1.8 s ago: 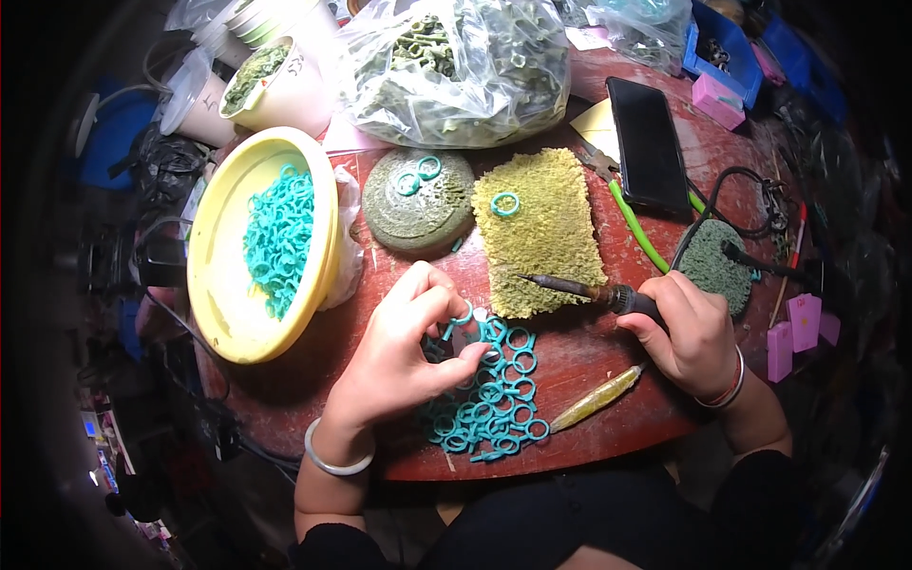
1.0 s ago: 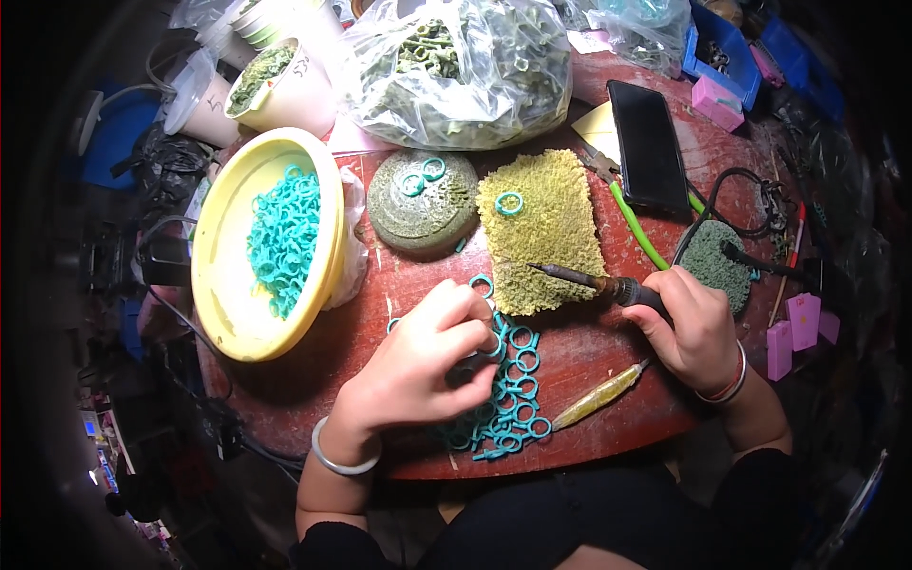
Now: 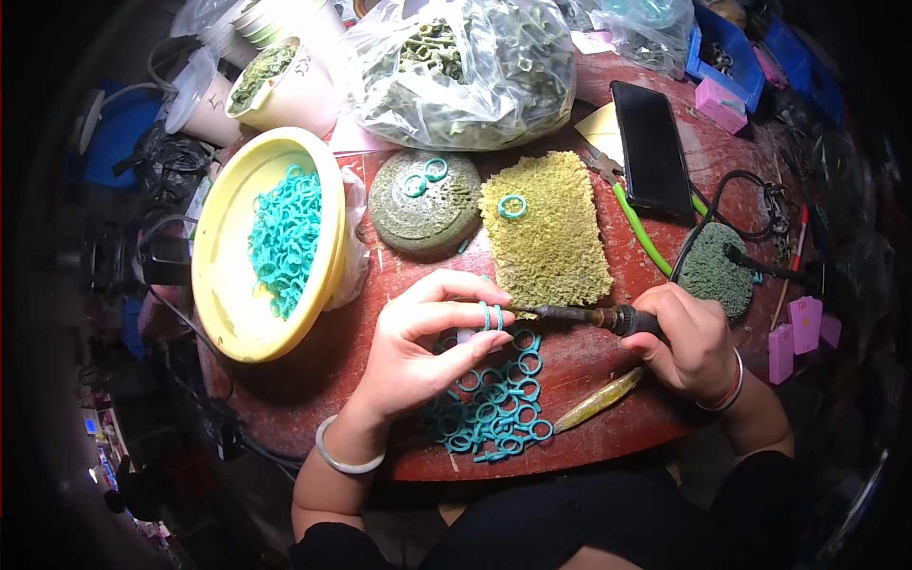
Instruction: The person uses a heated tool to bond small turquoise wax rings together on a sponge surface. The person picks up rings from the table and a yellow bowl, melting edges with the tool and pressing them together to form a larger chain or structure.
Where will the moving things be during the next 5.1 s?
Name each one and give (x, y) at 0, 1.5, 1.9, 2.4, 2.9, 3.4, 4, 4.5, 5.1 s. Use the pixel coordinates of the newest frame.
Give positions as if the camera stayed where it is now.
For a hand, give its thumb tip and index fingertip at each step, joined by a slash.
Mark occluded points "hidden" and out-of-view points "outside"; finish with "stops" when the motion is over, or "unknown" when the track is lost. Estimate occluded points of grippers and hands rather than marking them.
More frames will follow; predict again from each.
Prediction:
soldering iron with black handle: (613, 318) (614, 302) (618, 295) (615, 295) (612, 299) (613, 309) (604, 327) (603, 330) (611, 299)
small bunch of turquoise wax rings: (492, 316) (480, 304) (491, 328) (504, 333) (474, 303) (488, 312) stops
left hand: (494, 340)/(503, 324) (486, 327)/(496, 306) (492, 346)/(497, 334) (498, 345)/(504, 335) (481, 326)/(488, 309) (495, 337)/(499, 313) (498, 340)/(503, 317) stops

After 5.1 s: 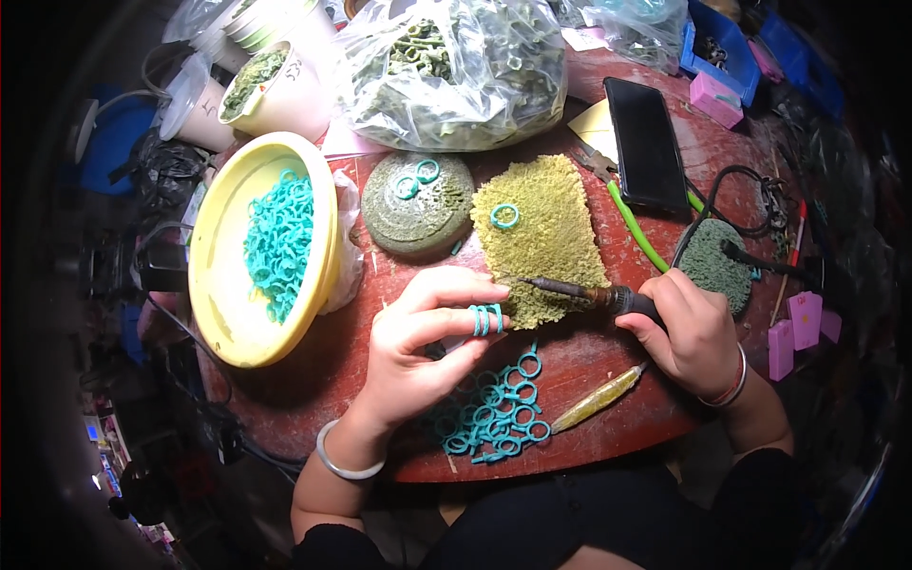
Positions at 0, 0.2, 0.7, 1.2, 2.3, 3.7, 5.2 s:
soldering iron with black handle: (608, 298) (608, 324) (613, 304) (615, 304) (601, 328) (600, 325) (609, 297)
small bunch of turquoise wax rings: (486, 319) (488, 321) (486, 317) (481, 312) (491, 318) (489, 320) (464, 299)
left hand: (486, 340)/(499, 322) (482, 341)/(500, 323) (483, 339)/(500, 320) (488, 333)/(495, 311) (493, 339)/(500, 320) (502, 344)/(496, 323) (475, 319)/(473, 301)
right hand: (619, 325)/(645, 302) (615, 344)/(641, 314) (616, 334)/(643, 306) (619, 328)/(646, 304) (607, 351)/(631, 315) (607, 349)/(631, 315) (617, 321)/(643, 298)

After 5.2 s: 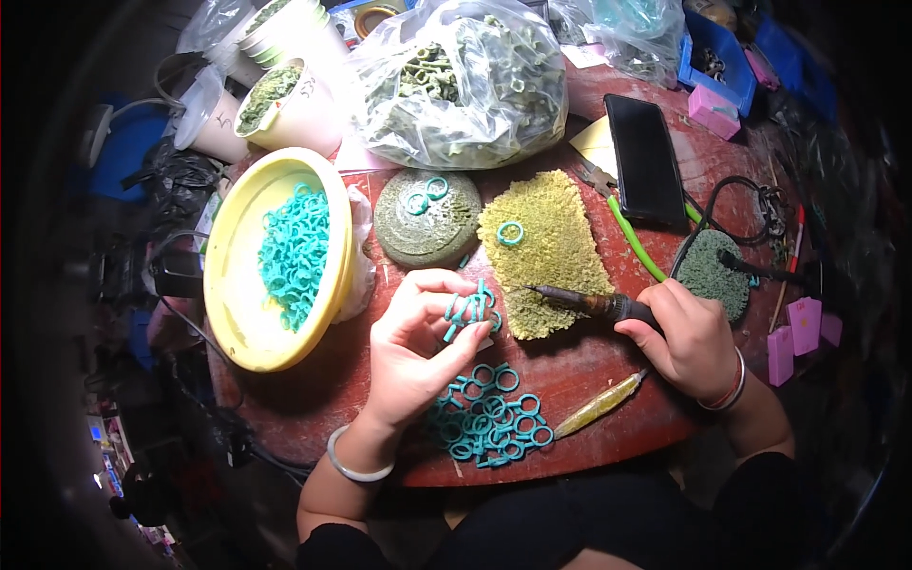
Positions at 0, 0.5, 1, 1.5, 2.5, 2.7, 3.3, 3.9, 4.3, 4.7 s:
soldering iron with black handle: (610, 306) (613, 313) (612, 325) (601, 336) (602, 334) (603, 334) (613, 306) (604, 337) (602, 336) (615, 302)
small bunch of turquoise wax rings: (470, 309) (482, 322) stops
left hand: (481, 328)/(479, 311) (494, 342)/(493, 322) (498, 345)/(492, 325) stops
right hand: (617, 330)/(643, 307) (618, 336)/(646, 313) (614, 348)/(640, 322) (608, 359)/(632, 326) (610, 357)/(633, 327) (609, 359)/(633, 325) (619, 328)/(647, 310) (610, 360)/(633, 325) (608, 359)/(631, 324) (619, 335)/(647, 311)

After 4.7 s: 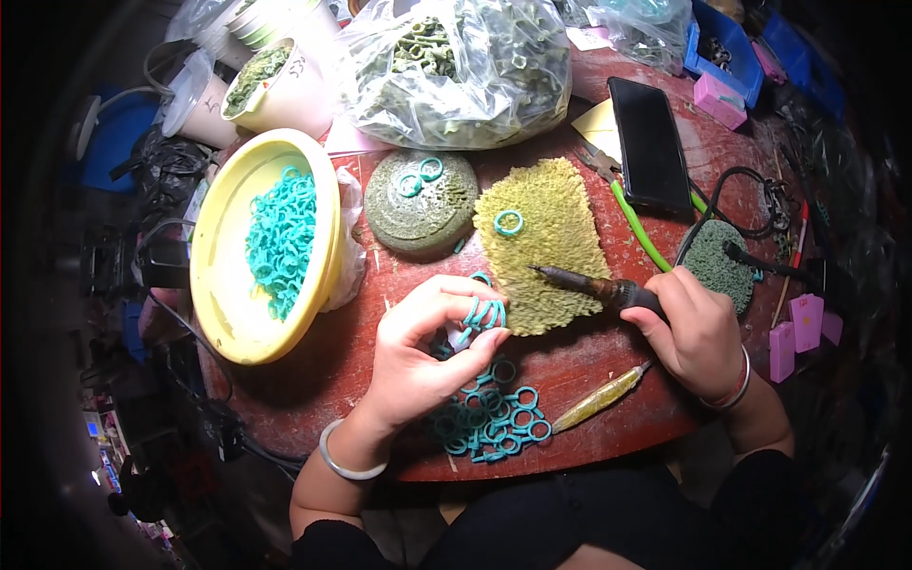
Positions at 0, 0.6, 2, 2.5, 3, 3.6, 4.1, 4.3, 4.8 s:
soldering iron with black handle: (617, 292) (605, 326) hidden (623, 316) (627, 306) (636, 279) (624, 298) (623, 297) (615, 300)
small bunch of turquoise wax rings: (483, 315) (484, 316) (483, 315) (365, 293) hidden hidden hidden hidden hidden
pair of turquoise wax rings: hidden hidden hidden hidden hidden (492, 338) (485, 315) (489, 315) (496, 314)
left hand: (499, 338)/(494, 319) (500, 337)/(494, 321) (494, 337)/(496, 323) (393, 298)/(373, 281) (278, 256)/(264, 252) (481, 356)/(482, 339) (493, 341)/(495, 326) (493, 339)/(499, 312) (491, 335)/(502, 312)
right hand: (621, 326)/(650, 303) (609, 352)/(634, 315) unknown

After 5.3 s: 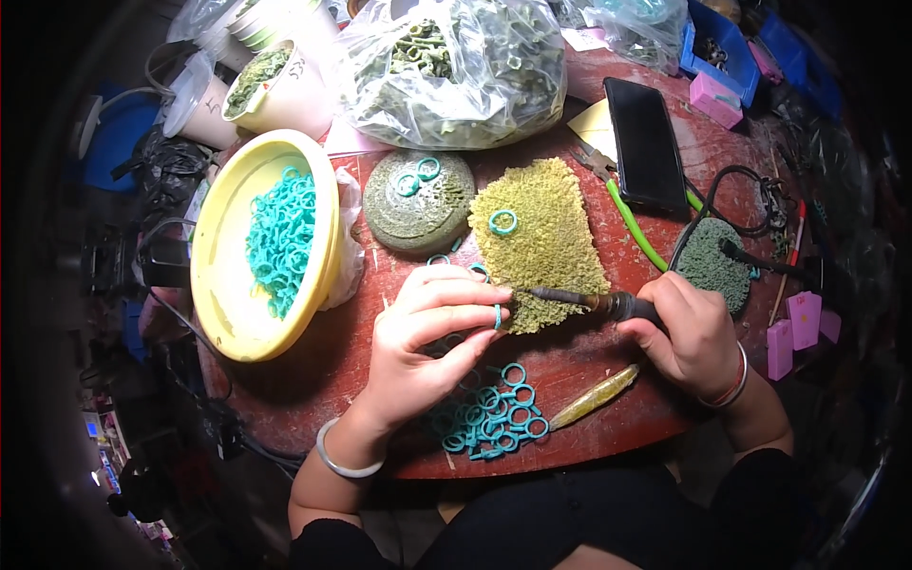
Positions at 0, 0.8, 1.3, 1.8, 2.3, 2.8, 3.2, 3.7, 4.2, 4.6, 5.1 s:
soldering iron with black handle: (611, 304) (611, 302) (611, 302) (606, 321) (600, 324) (612, 293) (603, 323) (600, 324) (609, 292) (602, 321) (600, 323)

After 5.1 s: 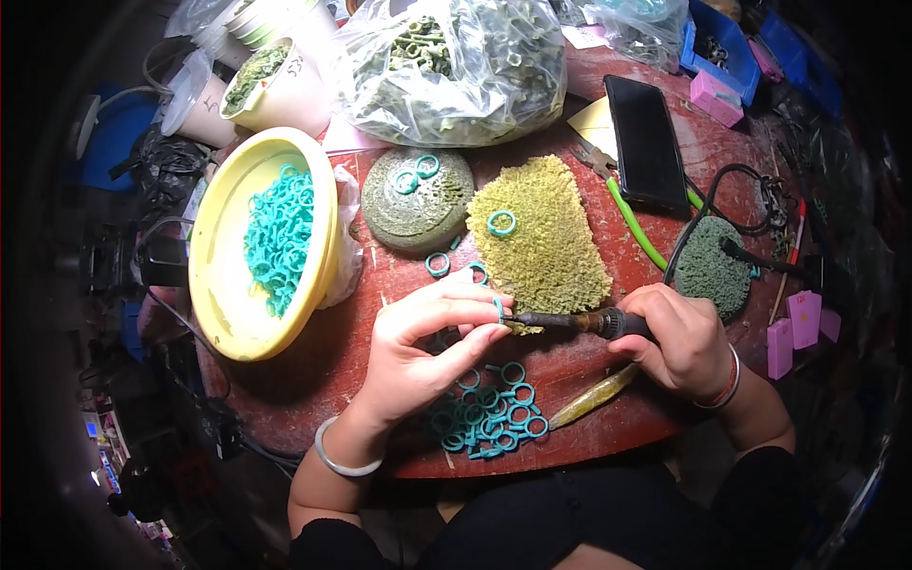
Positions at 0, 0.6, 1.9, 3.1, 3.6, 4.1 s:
soldering iron with black handle: (600, 322) (606, 319) hidden (617, 292) (614, 304) (602, 324)
pair of turquoise wax rings: (499, 309) (492, 308) (498, 308) (490, 325) (481, 309) (490, 313)
left hand: (495, 332)/(502, 316) (491, 330)/(499, 316) (496, 332)/(503, 316) (488, 350)/(493, 336) (489, 335)/(491, 313) (495, 337)/(495, 317)

